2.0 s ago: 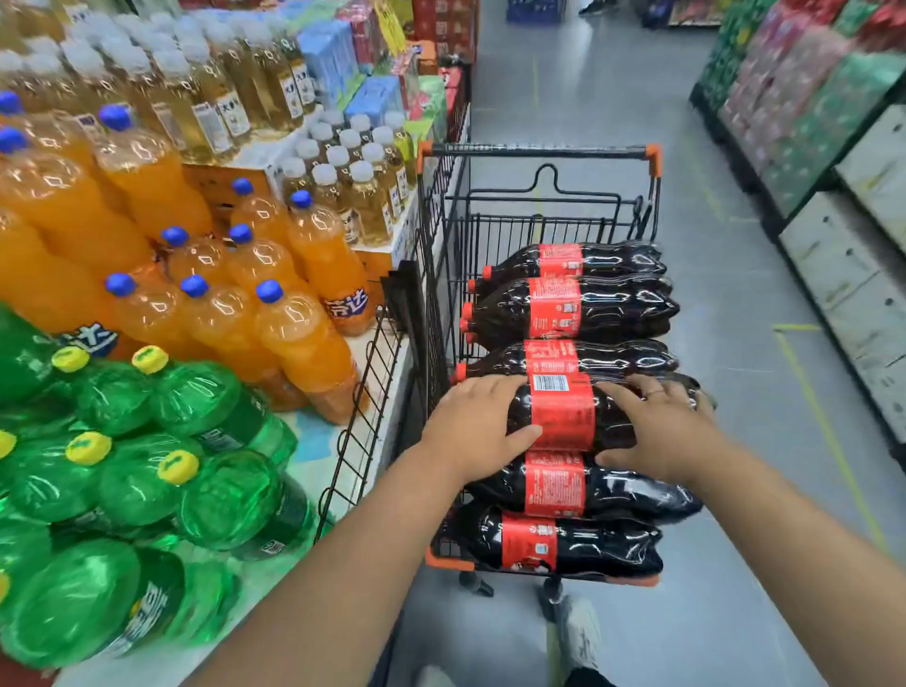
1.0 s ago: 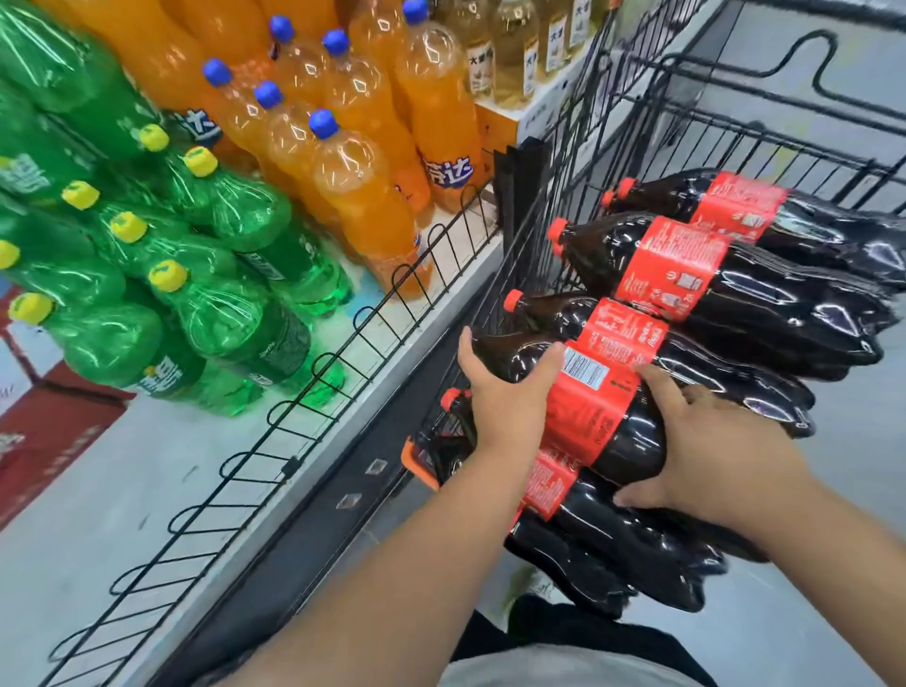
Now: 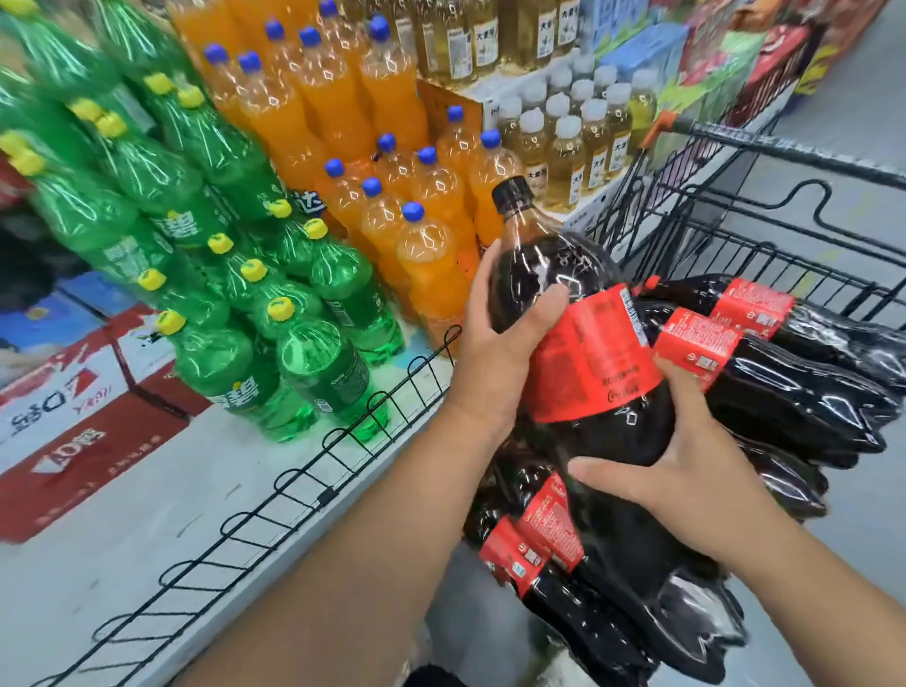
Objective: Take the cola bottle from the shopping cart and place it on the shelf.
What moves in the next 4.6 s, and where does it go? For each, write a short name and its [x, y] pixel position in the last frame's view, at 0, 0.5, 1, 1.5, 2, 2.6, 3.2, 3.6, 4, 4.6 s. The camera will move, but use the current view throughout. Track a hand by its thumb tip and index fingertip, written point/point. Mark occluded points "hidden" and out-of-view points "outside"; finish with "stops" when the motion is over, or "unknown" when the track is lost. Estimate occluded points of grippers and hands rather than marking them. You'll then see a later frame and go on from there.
cola bottle with black cap: [597, 390] [419, 459] [104, 587] outside outside outside outside outside [21, 273] [53, 266]
left hand: [574, 300]/[520, 248] [374, 382]/[376, 349] [27, 514]/[85, 450] outside outside outside outside outside outside [36, 261]/outside
right hand: [567, 479]/[625, 359] [379, 566]/[444, 429] outside/[151, 546] outside outside/[9, 450] outside/[8, 369] outside/[12, 286] [15, 341]/[46, 278] [40, 332]/[72, 276] [63, 331]/[103, 281]

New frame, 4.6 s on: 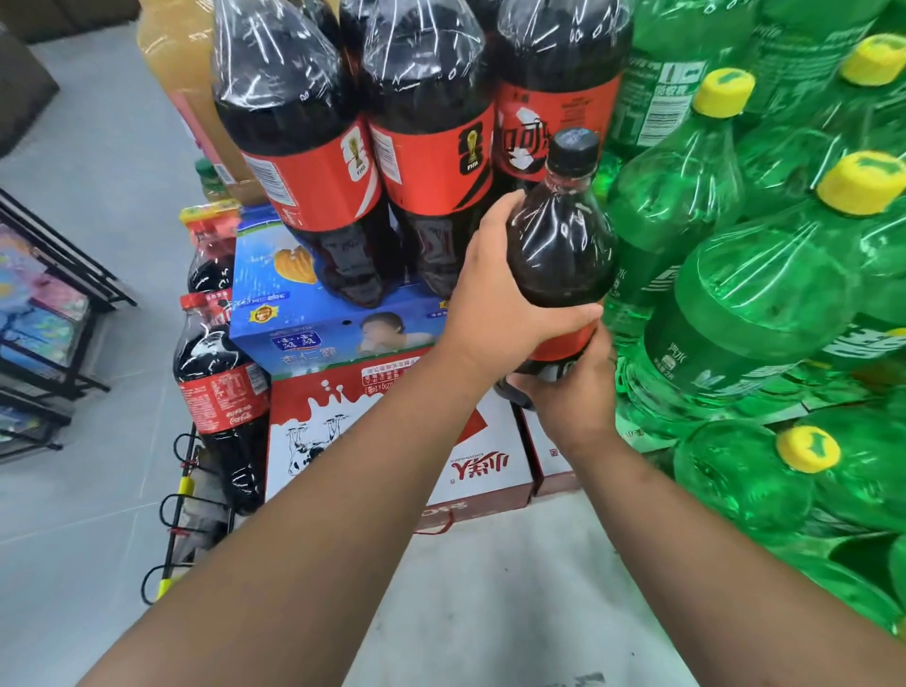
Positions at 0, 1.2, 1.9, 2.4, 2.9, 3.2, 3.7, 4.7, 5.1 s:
cola bottle with black cap: [559, 290] [558, 268] [551, 287] stops
left hand: [600, 311]/[519, 205] [585, 302]/[505, 187] [614, 395]/[601, 262] unknown
right hand: [508, 378]/[574, 316] [535, 369]/[592, 311] [629, 421]/[671, 314] outside unknown

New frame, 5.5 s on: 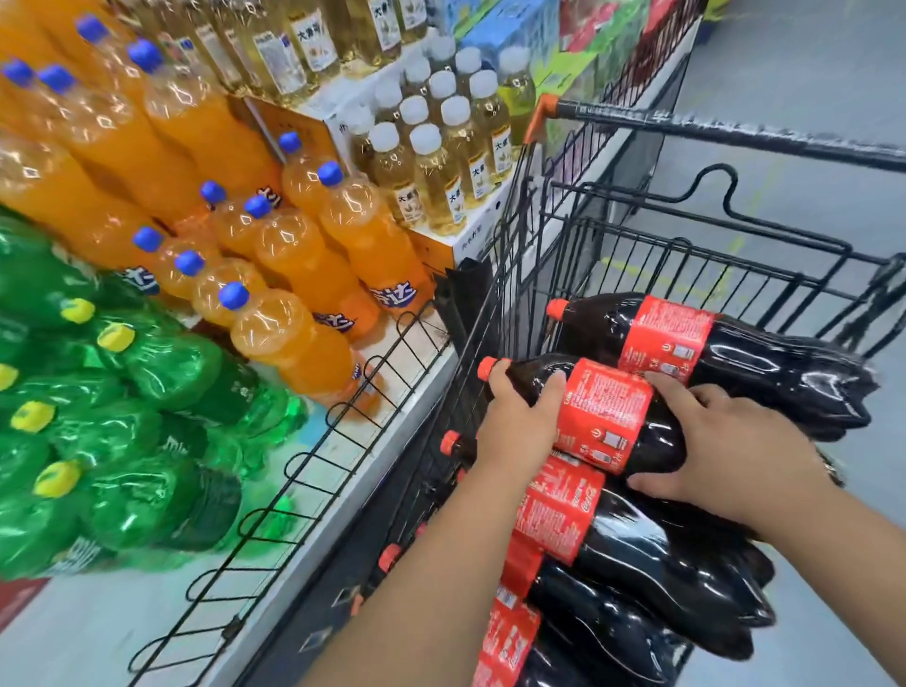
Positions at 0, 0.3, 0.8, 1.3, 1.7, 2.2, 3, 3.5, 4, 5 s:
cola bottle with red cap: [628, 422] [631, 421] [641, 413] [662, 399] [601, 409] [412, 553] outside outside outside outside
left hand: [559, 369]/[509, 359] [565, 350]/[518, 355] [574, 339]/[519, 329] [625, 282]/[514, 256] [589, 302]/[486, 263] [328, 487]/[305, 375] outside outside outside outside
right hand: [617, 478]/[646, 363] [622, 493]/[640, 366] [629, 478]/[651, 356] [633, 477]/[671, 336] [577, 501]/[610, 353] outside/[418, 502] outside outside outside outside

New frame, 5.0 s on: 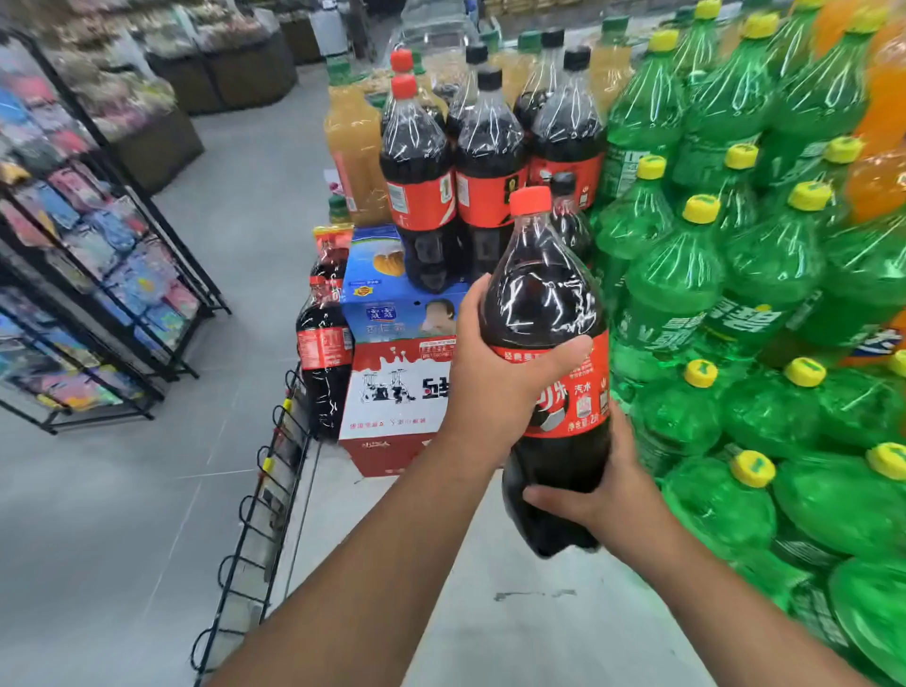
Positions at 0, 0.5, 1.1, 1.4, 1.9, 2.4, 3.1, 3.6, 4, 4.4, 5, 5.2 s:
cola bottle with red cap: [552, 394] [549, 356] [556, 343] [563, 339] [579, 328] [584, 327] [575, 327] stops
left hand: [590, 351]/[503, 281] [573, 349]/[516, 270] [576, 346]/[531, 271] [588, 341]/[540, 266] [601, 335]/[551, 262] [604, 337]/[553, 265] [572, 331]/[550, 259] [624, 338]/[628, 278] [847, 462]/[851, 368] outside unknown
right hand: [521, 502]/[575, 393] [515, 440]/[572, 371] [528, 413]/[571, 359] [535, 404]/[576, 357] [542, 388]/[586, 353] [545, 385]/[593, 354] [560, 375]/[593, 359] [625, 383]/[660, 322] [839, 505]/[901, 408] outside unknown

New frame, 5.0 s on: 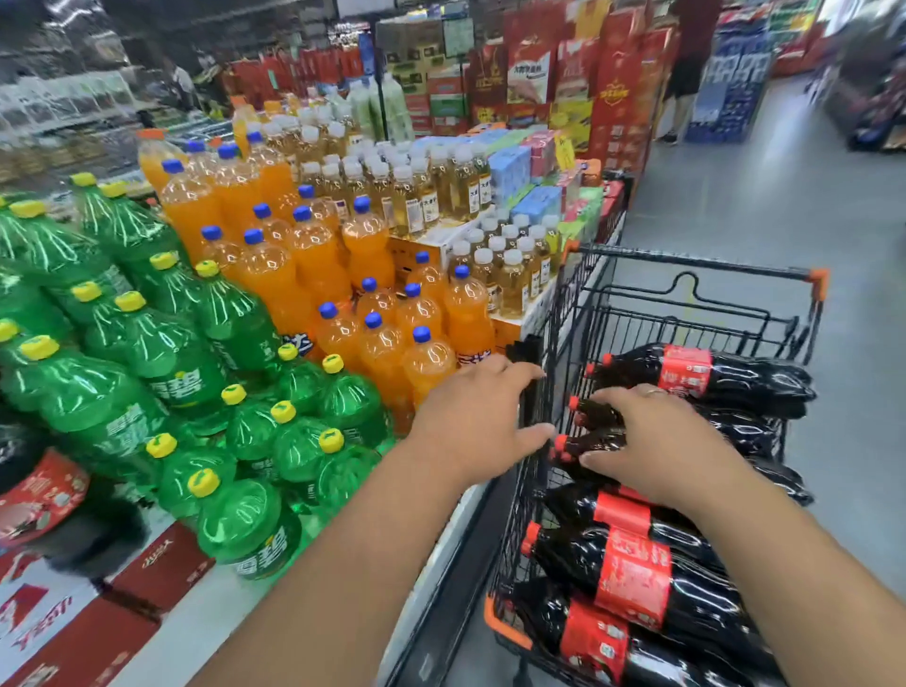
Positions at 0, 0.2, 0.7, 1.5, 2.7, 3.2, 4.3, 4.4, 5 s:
cola bottle with red cap: [665, 475] [665, 475] [665, 475] [675, 459] [678, 463] [684, 451] [589, 509] [572, 528] outside
left hand: [556, 417]/[548, 357] [590, 397]/[584, 346] [628, 389]/[632, 348] [645, 452]/[626, 426] [642, 421]/[577, 431] [639, 397]/[580, 414] [539, 464]/[499, 464] [517, 482]/[474, 483] outside
right hand: [577, 455]/[588, 389] [606, 437]/[620, 377] [636, 431]/[663, 384] [693, 489]/[700, 436] [695, 502]/[677, 431] [702, 488]/[685, 430] [607, 568]/[583, 503] [586, 595]/[565, 524] outside

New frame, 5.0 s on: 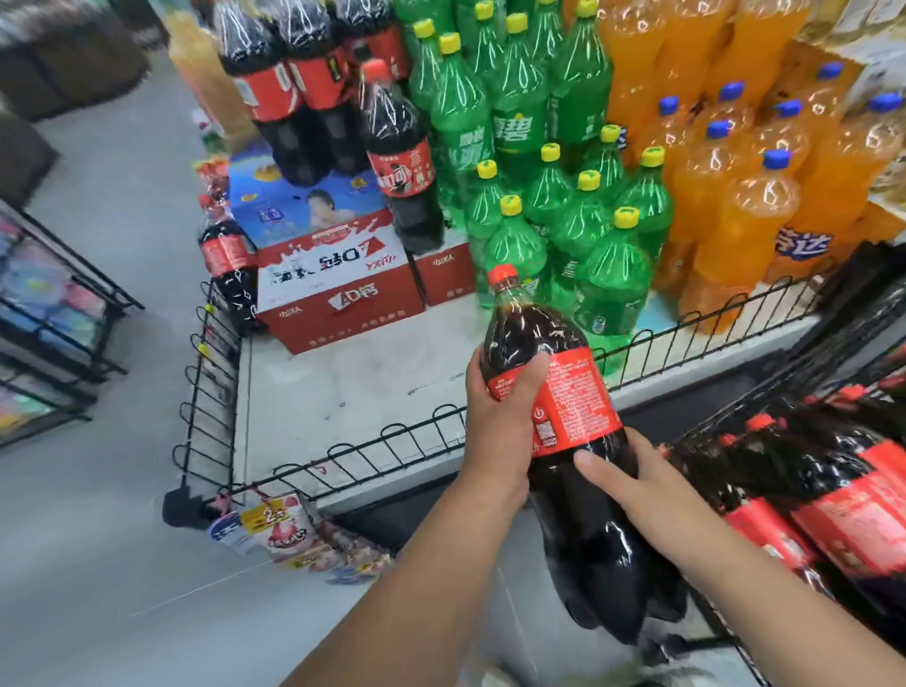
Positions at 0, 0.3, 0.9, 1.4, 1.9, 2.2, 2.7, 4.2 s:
cola bottle with red cap: [573, 436] [454, 438] [385, 371] [378, 276] [339, 225] [324, 207] [321, 176] [342, 165]
left hand: [543, 361]/[510, 344] [427, 363]/[400, 347] [357, 304]/[328, 304] [345, 219]/[317, 230] [325, 177]/[309, 192] [319, 165]/[295, 164] [329, 149]/[283, 125] [353, 167]/[304, 134]
right hand: [567, 455]/[576, 425] [445, 457]/[466, 428] [378, 374]/[397, 375] [383, 276]/[388, 284] [329, 242]/[352, 231] [312, 224]/[335, 212] [322, 237]/[345, 195] [341, 227]/[356, 199]

